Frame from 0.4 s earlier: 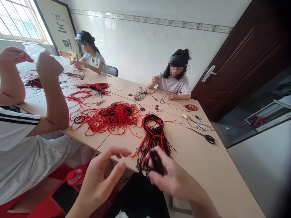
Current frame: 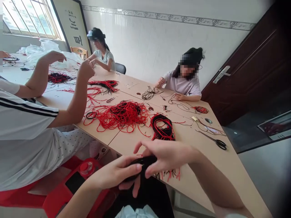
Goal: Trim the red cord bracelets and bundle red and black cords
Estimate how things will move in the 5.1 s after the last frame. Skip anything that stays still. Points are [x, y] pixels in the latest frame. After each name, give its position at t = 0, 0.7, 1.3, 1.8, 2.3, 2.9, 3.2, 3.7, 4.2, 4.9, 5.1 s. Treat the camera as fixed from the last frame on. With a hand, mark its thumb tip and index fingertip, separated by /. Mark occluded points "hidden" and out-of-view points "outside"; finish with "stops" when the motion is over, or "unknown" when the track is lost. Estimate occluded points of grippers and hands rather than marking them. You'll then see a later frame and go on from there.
bundle of black cords: [142, 167] [134, 144] [221, 80] [226, 134] [227, 132] [226, 130] [226, 132] [228, 131] [226, 129] [230, 133] [228, 130]
left hand: [145, 167]/[148, 178] [142, 124]/[146, 129] [262, 30]/outside [244, 122]/[243, 126] [241, 125]/[239, 126] [243, 128]/[238, 128] [242, 127]/[236, 127] [246, 128]/[235, 129] [245, 122]/[234, 126] [249, 128]/[241, 131] [248, 119]/[240, 119]
right hand: [144, 184]/[134, 160] [145, 125]/[139, 117] [237, 115]/[228, 120] [244, 125]/[229, 122] [236, 125]/[228, 130] [233, 128]/[236, 132] [234, 130]/[236, 131] [240, 129]/[236, 129] [231, 135]/[232, 133] [250, 125]/[245, 129] [244, 127]/[239, 132]

